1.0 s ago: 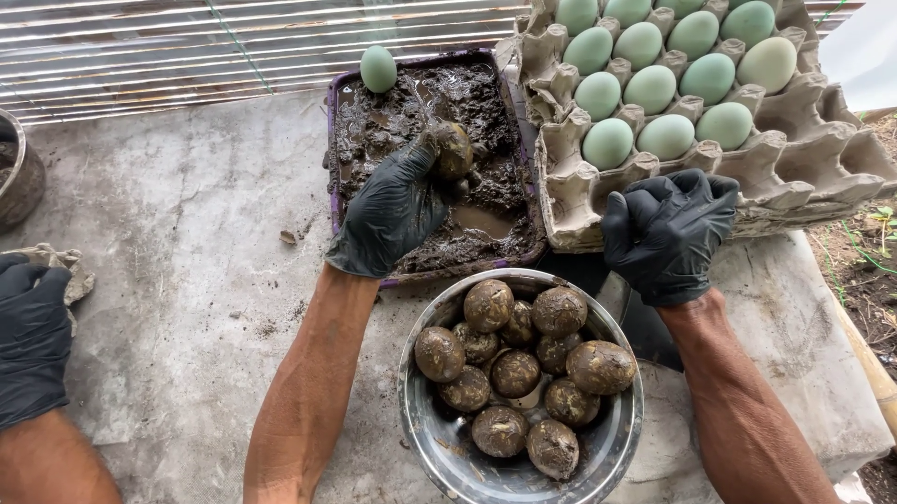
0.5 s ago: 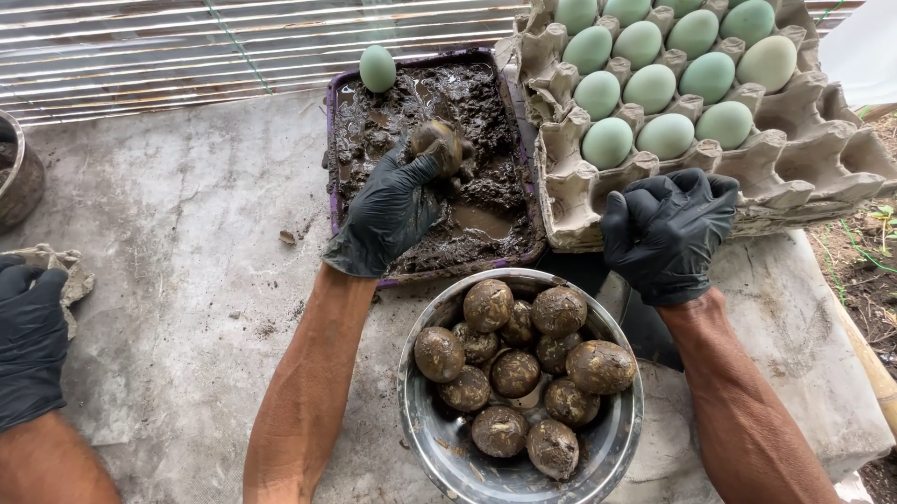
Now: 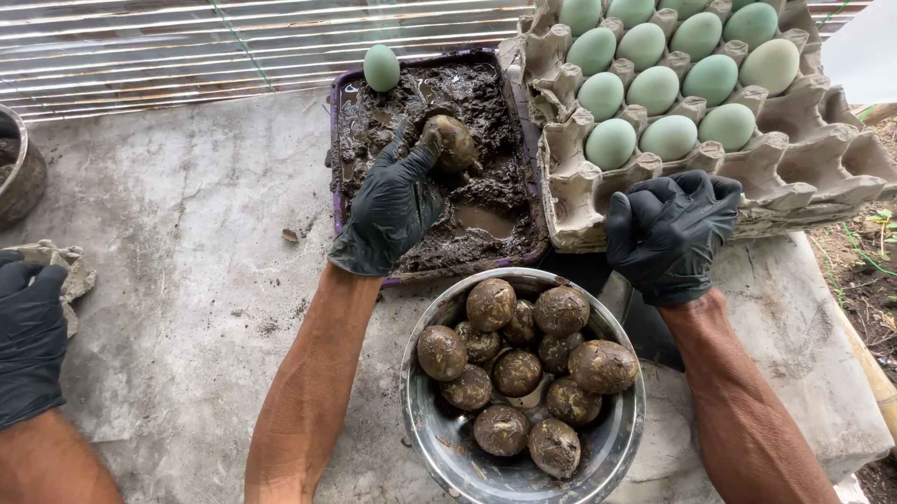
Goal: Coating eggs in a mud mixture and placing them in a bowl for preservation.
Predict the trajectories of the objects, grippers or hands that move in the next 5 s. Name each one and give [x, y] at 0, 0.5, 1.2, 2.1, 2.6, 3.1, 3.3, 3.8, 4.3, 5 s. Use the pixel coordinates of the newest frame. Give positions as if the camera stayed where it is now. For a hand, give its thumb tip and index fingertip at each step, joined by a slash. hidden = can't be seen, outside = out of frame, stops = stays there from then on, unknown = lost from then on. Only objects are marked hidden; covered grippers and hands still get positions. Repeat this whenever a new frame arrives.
mud-coated egg: [448, 144] [438, 168] [442, 159] [442, 152] [454, 161] [439, 169] [442, 155] stops
left hand: [437, 134]/[449, 114] [428, 126]/[438, 148] [425, 132]/[438, 167] [453, 155]/[453, 126] [484, 178]/[444, 127] [443, 132]/[447, 131] [453, 131]/[450, 123] [441, 136]/[450, 141] [416, 119]/[437, 152] [433, 132]/[454, 129]

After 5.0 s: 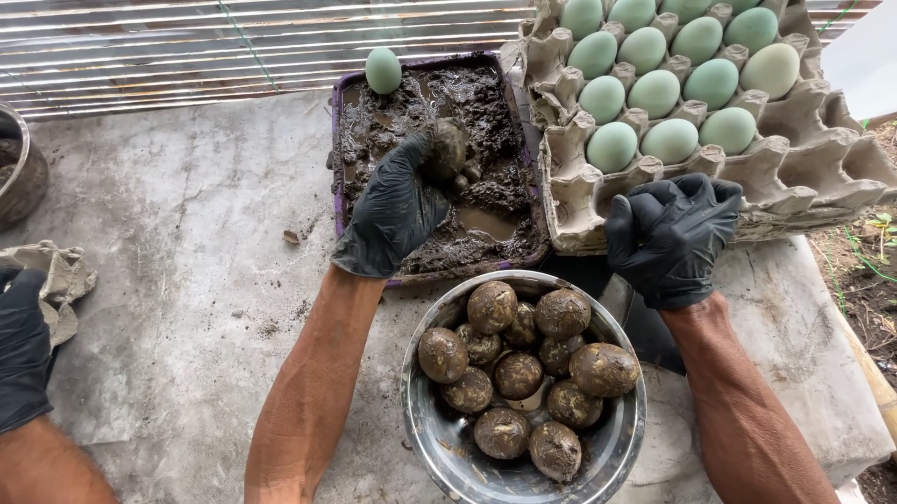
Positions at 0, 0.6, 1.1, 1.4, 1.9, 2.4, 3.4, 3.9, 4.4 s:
mud-coated egg: [443, 150] [444, 144] [466, 142] [458, 153] [458, 147] [460, 150] [484, 152] [478, 152] [473, 151]
left hand: [434, 133]/[455, 130] [427, 127]/[441, 101] [446, 142]/[464, 136] [443, 137]/[463, 115] [467, 158]/[464, 110] [462, 156]/[465, 123] [465, 146]/[486, 139] [475, 164]/[491, 133] [483, 177]/[484, 126]

